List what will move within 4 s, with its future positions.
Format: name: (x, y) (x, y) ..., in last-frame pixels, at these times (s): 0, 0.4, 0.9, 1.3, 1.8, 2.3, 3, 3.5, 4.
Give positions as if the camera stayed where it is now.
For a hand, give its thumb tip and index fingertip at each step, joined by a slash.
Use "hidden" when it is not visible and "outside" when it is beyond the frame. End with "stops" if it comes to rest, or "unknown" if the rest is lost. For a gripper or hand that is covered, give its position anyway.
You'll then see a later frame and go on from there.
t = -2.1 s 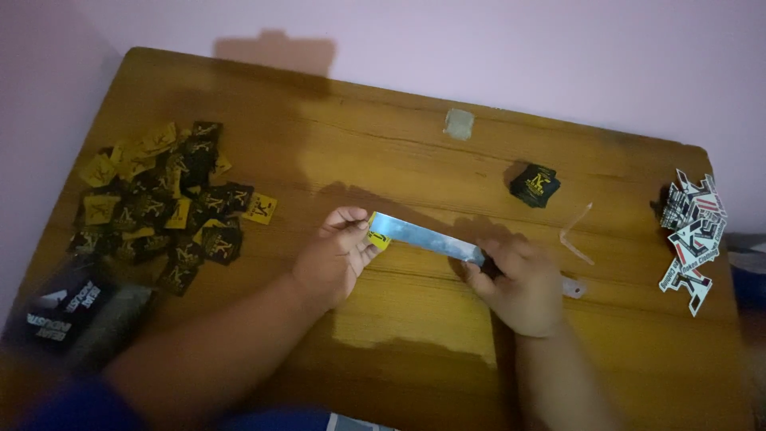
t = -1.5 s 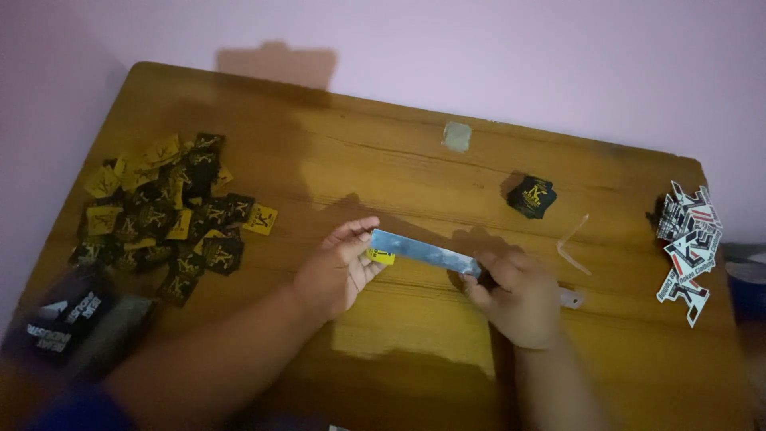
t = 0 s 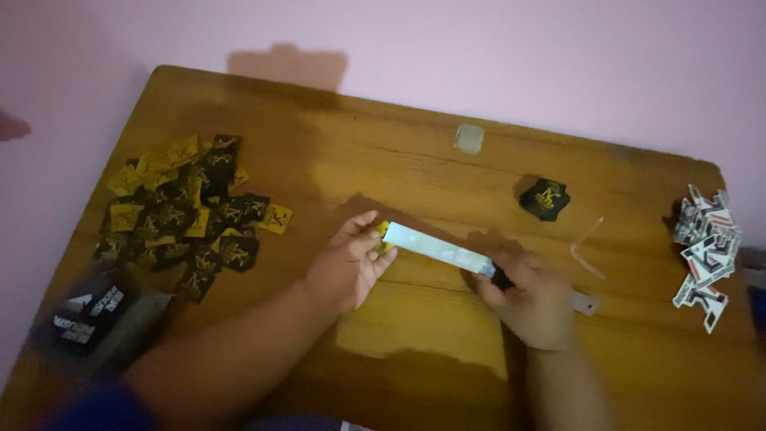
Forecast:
yellow and black label: (384, 236) (383, 233) (391, 240) (412, 259) (429, 304) (444, 281) (550, 204) (494, 233) (494, 233)
left hand: (380, 234)/(372, 220) (380, 227)/(376, 224) (383, 236)/(379, 230) (403, 255)/(400, 249) (424, 298)/(424, 282) (421, 292)/(427, 284) (417, 283)/(424, 279) (417, 277)/(426, 272) (414, 278)/(421, 277)
right hand: (473, 271)/(483, 249) (471, 271)/(485, 250) (473, 264)/(489, 237) (449, 295)/(451, 264) (436, 297)/(428, 274) (454, 286)/(446, 279) (553, 194)/(567, 176) (507, 378)/(501, 318) unknown

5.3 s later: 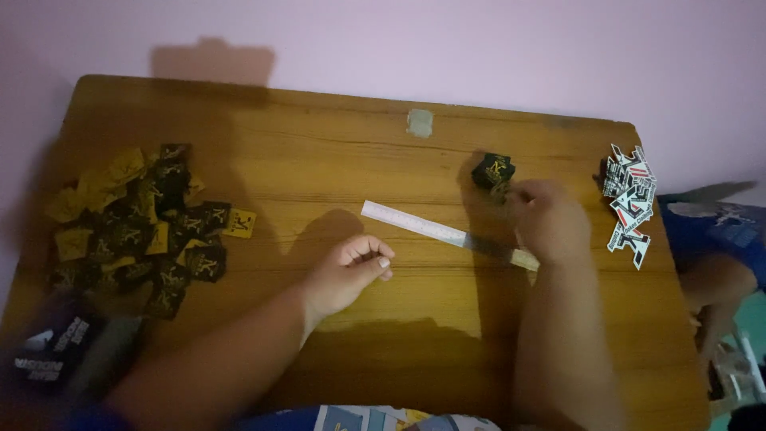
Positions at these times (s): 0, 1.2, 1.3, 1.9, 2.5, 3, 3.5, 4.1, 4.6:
stack of black labels: (492, 171) (487, 177) (484, 177) (471, 176) (366, 264) (359, 241) (353, 244) stops
black label with yellow logo: hidden hidden hidden hidden hidden hidden hidden (401, 197) (381, 236)
left hand: (385, 263)/(389, 258) (379, 270)/(384, 265) (380, 271)/(385, 266) (379, 272)/(385, 262) (376, 252)/(388, 228) (362, 250)/(367, 218) (364, 257)/(366, 220) (359, 252)/(361, 225) (363, 247)/(364, 225)
right hand: (512, 196)/(510, 189) (478, 188)/(485, 149) (477, 189)/(484, 154) (455, 199)/(464, 163) (359, 296)/(345, 226) (360, 266)/(359, 217) (371, 239)/(375, 228) (411, 202)/(408, 192) (374, 238)/(376, 230)

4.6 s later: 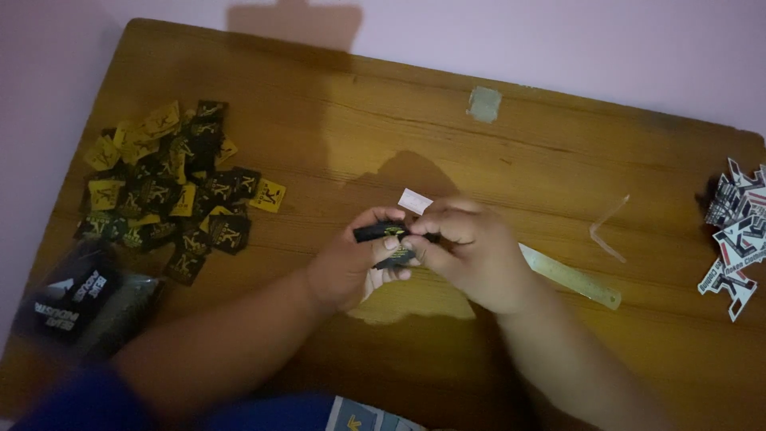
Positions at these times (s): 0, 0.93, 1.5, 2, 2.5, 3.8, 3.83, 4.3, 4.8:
black label with yellow logo: (418, 238) (407, 238) (460, 189) (470, 186) hidden hidden hidden hidden hidden
black label with yellow logo: hidden hidden hidden (401, 235) (449, 197) hidden hidden hidden hidden
right hand: (409, 238)/(413, 231) (415, 223)/(417, 239) (461, 189)/(470, 163) (413, 235)/(418, 228) (466, 198)/(469, 193) (476, 181)/(472, 186) (486, 175)/(482, 181) (454, 197)/(458, 187) (414, 239)/(414, 230)

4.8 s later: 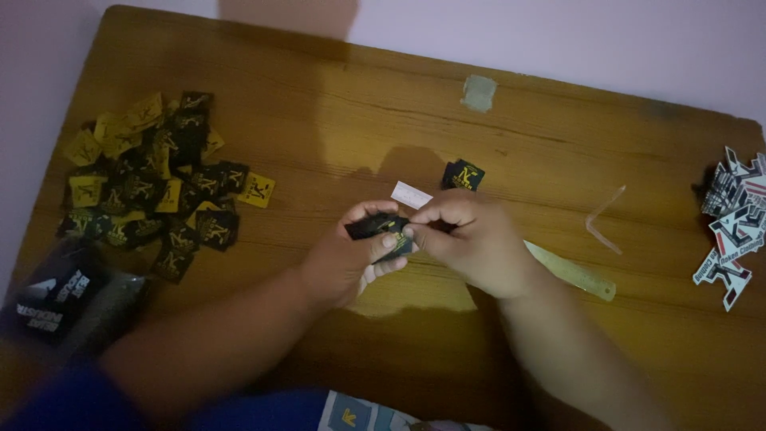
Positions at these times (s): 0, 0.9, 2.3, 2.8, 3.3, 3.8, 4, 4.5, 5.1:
stack of black labels: (381, 236) (378, 230) (374, 218) (376, 218) (379, 219) (381, 233) stops
black label with yellow logo: hidden (417, 191) (429, 215) (500, 190) (473, 191) (466, 176) (466, 176) (466, 176) hidden
black label with yellow logo: hidden hidden (382, 205) (386, 207) (390, 210) (403, 226) (401, 227) (402, 230) (462, 182)
left hand: (396, 238)/(394, 211) (387, 229)/(382, 209) (372, 219)/(369, 200) (373, 223)/(369, 202) (378, 225)/(371, 207) (383, 235)/(376, 213) (382, 239)/(377, 214) stops
right hand: (408, 233)/(408, 224) (463, 179)/(459, 181) (430, 219)/(419, 189) (489, 198)/(486, 187) (486, 192)/(486, 182) (428, 229)/(426, 211) (417, 232)/(420, 220) (409, 223)/(421, 209) (480, 182)/(472, 180)

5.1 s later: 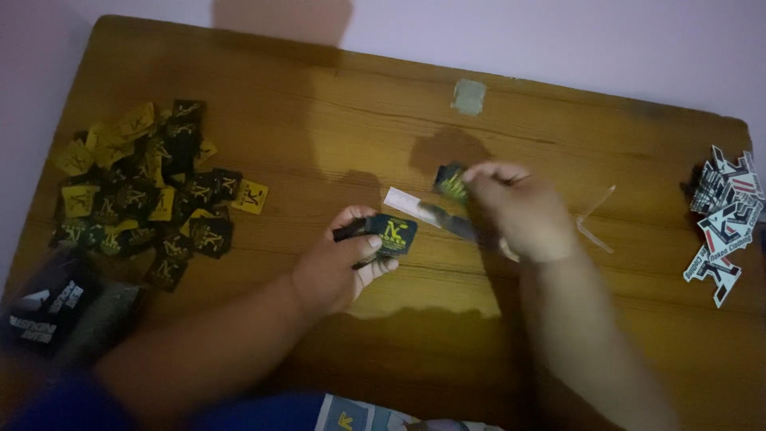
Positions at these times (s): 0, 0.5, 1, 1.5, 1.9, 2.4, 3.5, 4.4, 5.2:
black label with yellow logo and back: (396, 235) (390, 230) (398, 224) (398, 222) (390, 238) (389, 248) (421, 233) (454, 180) hidden
black label with yellow logo: hidden hidden hidden hidden hidden hidden (382, 238) (387, 242) (447, 180)
right hand: (471, 185)/(464, 183) (464, 173)/(478, 157) (412, 225)/(412, 214) (419, 221)/(418, 209) (412, 235)/(405, 222) (401, 241)/(388, 226) (426, 234)/(434, 221) (479, 172)/(473, 163) (463, 185)/(459, 183)

